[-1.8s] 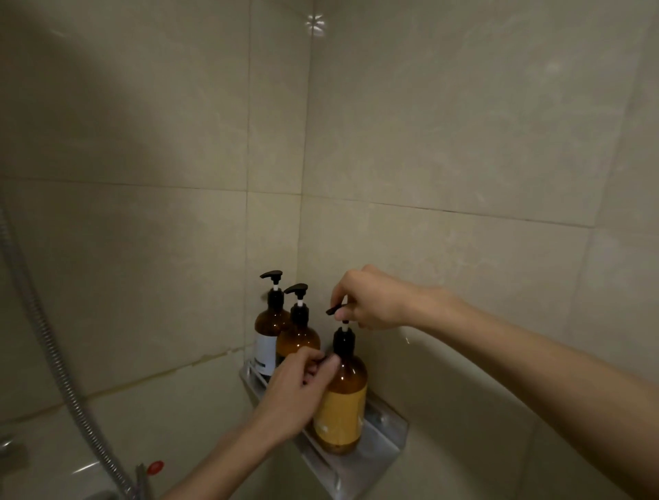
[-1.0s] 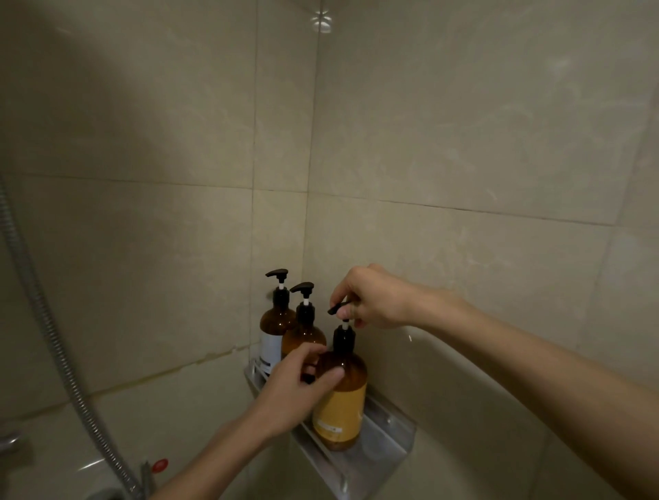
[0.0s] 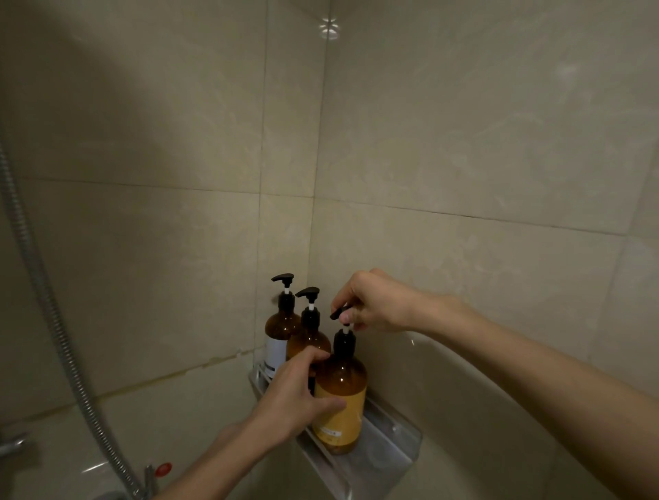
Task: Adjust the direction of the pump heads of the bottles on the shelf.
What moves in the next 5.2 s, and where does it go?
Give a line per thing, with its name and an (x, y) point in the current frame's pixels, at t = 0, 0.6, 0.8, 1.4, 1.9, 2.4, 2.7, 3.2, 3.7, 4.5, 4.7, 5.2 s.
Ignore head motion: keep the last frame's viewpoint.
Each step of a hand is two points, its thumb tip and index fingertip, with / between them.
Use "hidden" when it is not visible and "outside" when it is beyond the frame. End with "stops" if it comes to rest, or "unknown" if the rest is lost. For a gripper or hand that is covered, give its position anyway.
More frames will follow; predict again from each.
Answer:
amber pump bottle with black label: (308, 345) (308, 345) (308, 345) (308, 345) (304, 357) stops
left hand: (349, 402)/(335, 352) (345, 399)/(334, 347) (343, 396)/(333, 344) (308, 359)/(309, 336) (316, 376)/(300, 332) (310, 376)/(299, 331) (267, 352)/(261, 326) (281, 349)/(276, 326) (268, 345)/(258, 326) (302, 379)/(277, 334) (309, 377)/(292, 333) (308, 373)/(289, 329)
right hand: (337, 315)/(328, 306) (336, 314)/(327, 306) (335, 313)/(326, 304) (319, 296)/(313, 290) (308, 293)/(295, 285) (304, 293)/(294, 284) (290, 276)/(280, 263) (284, 274)/(276, 270) (284, 272)/(277, 259) (305, 293)/(293, 288) stops

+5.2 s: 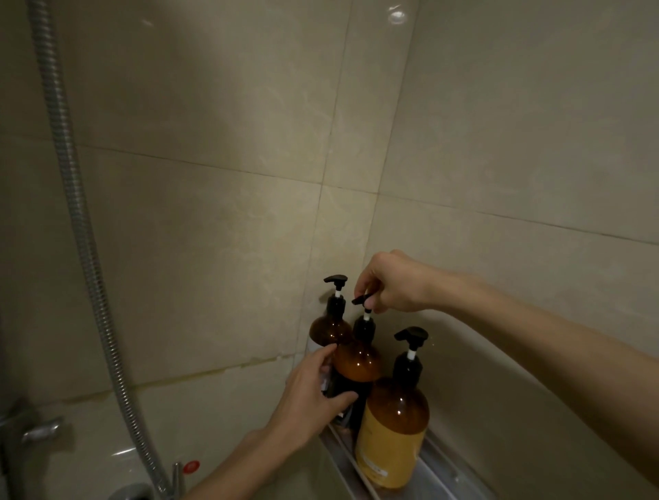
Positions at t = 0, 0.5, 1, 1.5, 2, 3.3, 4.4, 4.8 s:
left hand: (357, 393)/(338, 339) (355, 393)/(335, 341) (385, 434)/(359, 382) (404, 450)/(361, 370) (354, 392)/(321, 348) (353, 384)/(333, 327) (353, 385)/(335, 331) (327, 346)/(322, 319)
right hand: (362, 302)/(351, 293) (359, 299)/(349, 289) (423, 340)/(412, 290) (413, 335)/(390, 317) (394, 442)/(432, 376) (380, 431)/(408, 368) (381, 428)/(399, 372) (418, 332)/(436, 294)

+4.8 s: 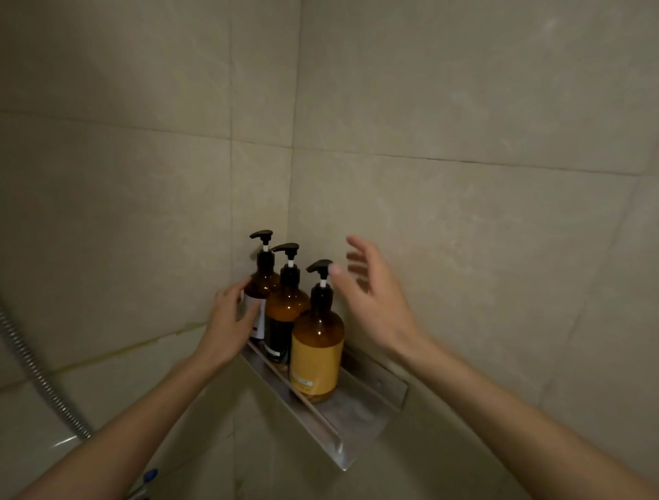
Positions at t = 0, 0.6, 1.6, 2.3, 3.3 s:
left hand: (260, 298)/(253, 276) (267, 304)/(261, 277) (269, 325)/(241, 288) (279, 326)/(266, 286) (277, 325)/(267, 286)
right hand: (327, 262)/(344, 230) (287, 257)/(274, 240) (300, 328)/(325, 286) (303, 359)/(316, 308) (296, 339)/(318, 298)

